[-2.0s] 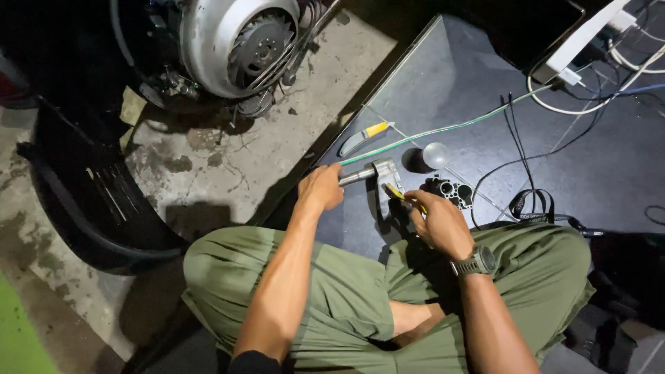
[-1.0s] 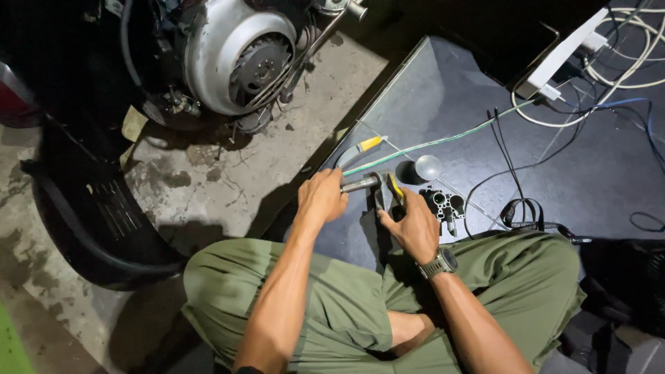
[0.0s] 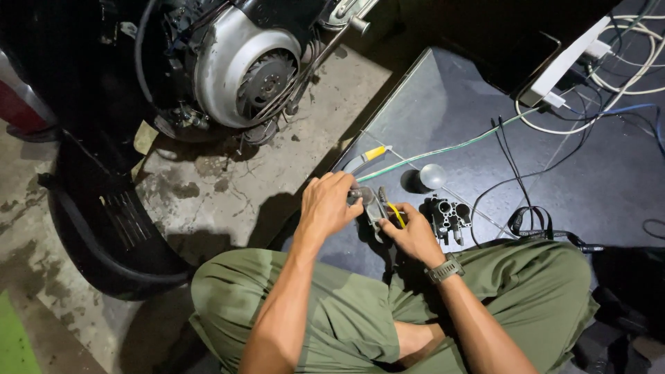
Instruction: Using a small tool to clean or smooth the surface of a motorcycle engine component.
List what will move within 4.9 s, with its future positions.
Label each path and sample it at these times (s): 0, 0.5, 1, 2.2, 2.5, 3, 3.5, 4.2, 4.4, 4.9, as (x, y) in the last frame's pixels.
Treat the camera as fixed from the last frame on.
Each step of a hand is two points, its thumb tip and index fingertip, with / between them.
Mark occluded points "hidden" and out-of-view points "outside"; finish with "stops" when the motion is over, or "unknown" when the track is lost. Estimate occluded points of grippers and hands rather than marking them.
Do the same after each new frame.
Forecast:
silver metal engine part with shaft: (370, 206) (374, 209) (375, 204) (378, 199) (381, 191) stops
small yellow-handled brush: (395, 212) (395, 213) (397, 212) (418, 209) (417, 209) (420, 205) (412, 203) (413, 203) (421, 201) (393, 207)
left hand: (360, 200)/(352, 190) (372, 198)/(366, 185) (370, 192)/(362, 181) (361, 189)/(365, 169) (364, 188)/(363, 177) (368, 195)/(358, 183) (370, 203)/(361, 191) (370, 204)/(366, 194) (368, 207)/(365, 194) (363, 213)/(365, 194)
right hand: (382, 224)/(391, 212) (381, 220)/(388, 215) (386, 222)/(391, 211) (419, 230)/(420, 208) (419, 229)/(418, 208) (426, 225)/(422, 203) (419, 226)/(417, 206) (419, 221)/(418, 203) (423, 220)/(424, 200) (404, 230)/(399, 214)

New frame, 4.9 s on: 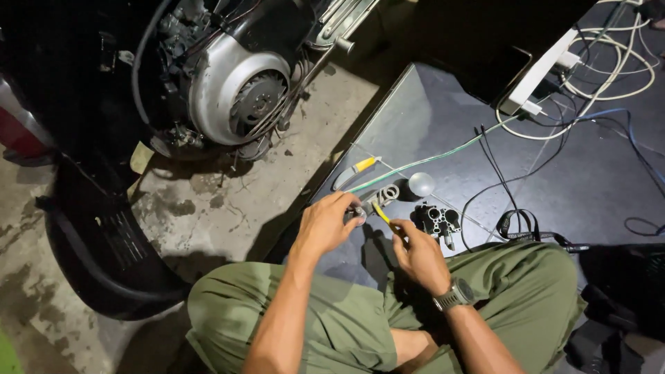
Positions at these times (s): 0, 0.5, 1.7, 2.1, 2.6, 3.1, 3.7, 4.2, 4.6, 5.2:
small yellow-handled brush: (386, 218) (377, 217) (400, 203) (399, 205) (395, 210) (401, 210) (407, 206) (408, 204) (410, 203) (407, 209)
left hand: (357, 225)/(358, 207) (357, 224)/(358, 209) (358, 224)/(359, 210) (356, 223)/(359, 211) (353, 216)/(355, 204) (354, 214)/(357, 199) (359, 214)/(355, 201) (361, 215)/(354, 188) (372, 208)/(360, 180) (356, 206)/(352, 200)
right hand: (397, 240)/(392, 224) (390, 239)/(383, 226) (411, 226)/(404, 210) (410, 229)/(403, 214) (409, 235)/(406, 218) (412, 234)/(408, 216) (418, 231)/(416, 215) stops

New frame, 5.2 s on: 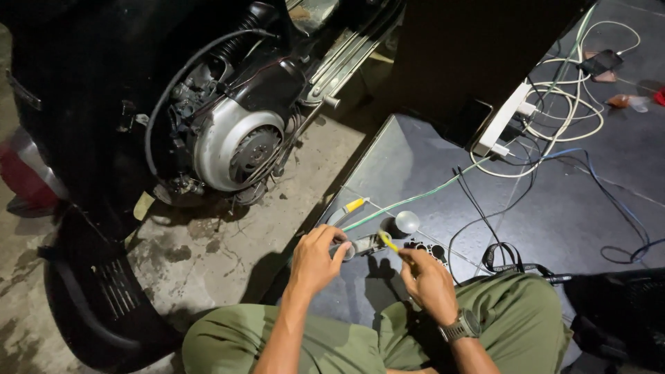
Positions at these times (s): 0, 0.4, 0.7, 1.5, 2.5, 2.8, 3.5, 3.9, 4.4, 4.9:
small yellow-handled brush: (394, 246) (398, 244) (402, 238) (393, 238) (388, 238) (383, 246) (383, 249) (381, 251) (384, 249) (367, 254)
right hand: (407, 267)/(403, 253) (412, 265)/(407, 253) (414, 262)/(413, 248) (410, 260)/(404, 250) (400, 261)/(396, 251) (398, 269)/(391, 256) (407, 266)/(397, 258) (400, 267)/(395, 259) (404, 266)/(399, 257) (385, 274)/(379, 262)

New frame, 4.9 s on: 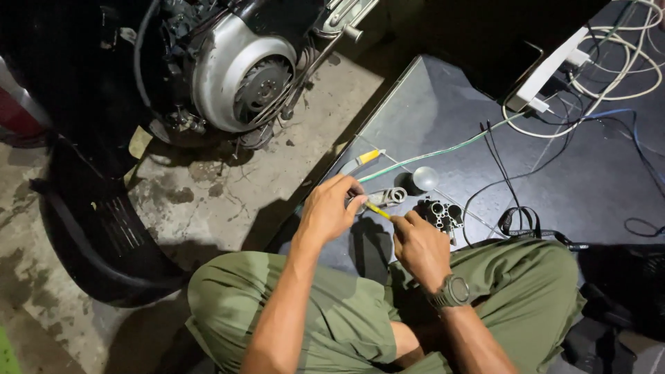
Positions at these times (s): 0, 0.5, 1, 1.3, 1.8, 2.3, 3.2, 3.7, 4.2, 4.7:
small yellow-handled brush: (380, 212) (397, 208) (392, 208) (393, 206) (376, 212) (390, 204) (384, 203) (397, 199) (412, 196) (420, 194)
right hand: (397, 234)/(392, 221) (414, 225)/(409, 217) (408, 228)/(403, 218) (409, 226)/(405, 215) (390, 232)/(388, 222) (407, 228)/(405, 217) (397, 224)/(396, 216) (411, 220)/(408, 211) (424, 218)/(421, 212) (434, 215)/(433, 210)

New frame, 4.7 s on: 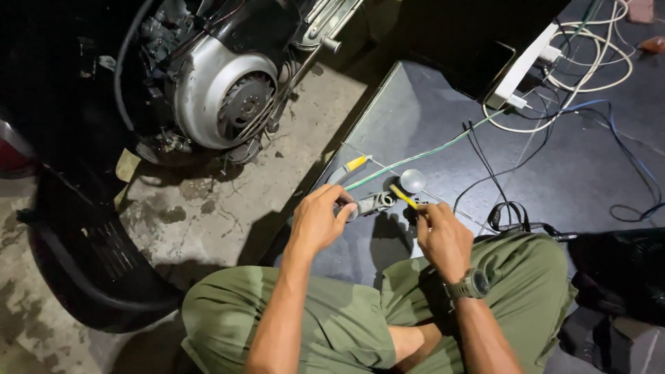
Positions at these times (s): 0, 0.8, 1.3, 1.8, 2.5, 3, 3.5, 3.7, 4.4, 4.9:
small yellow-handled brush: (406, 198) (399, 205) (405, 201) (403, 202) (407, 202) (410, 199) (411, 204) (405, 207) (402, 216) (399, 214)
right hand: (421, 218)/(420, 213) (414, 222)/(411, 217) (422, 221)/(418, 216) (421, 220)/(418, 216) (421, 219)/(419, 212) (424, 216)/(422, 207) (424, 221)/(424, 208) (420, 225)/(416, 213) (424, 233)/(417, 225) (417, 231)/(412, 225)

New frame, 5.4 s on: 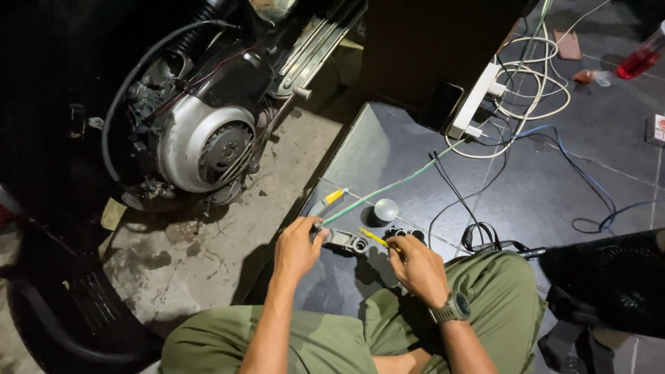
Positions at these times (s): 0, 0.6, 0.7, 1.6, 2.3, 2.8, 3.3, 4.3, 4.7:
small yellow-handled brush: (377, 239) (368, 242) (370, 242) (368, 238) (366, 239) (369, 242) (365, 239) (363, 243) (367, 245)

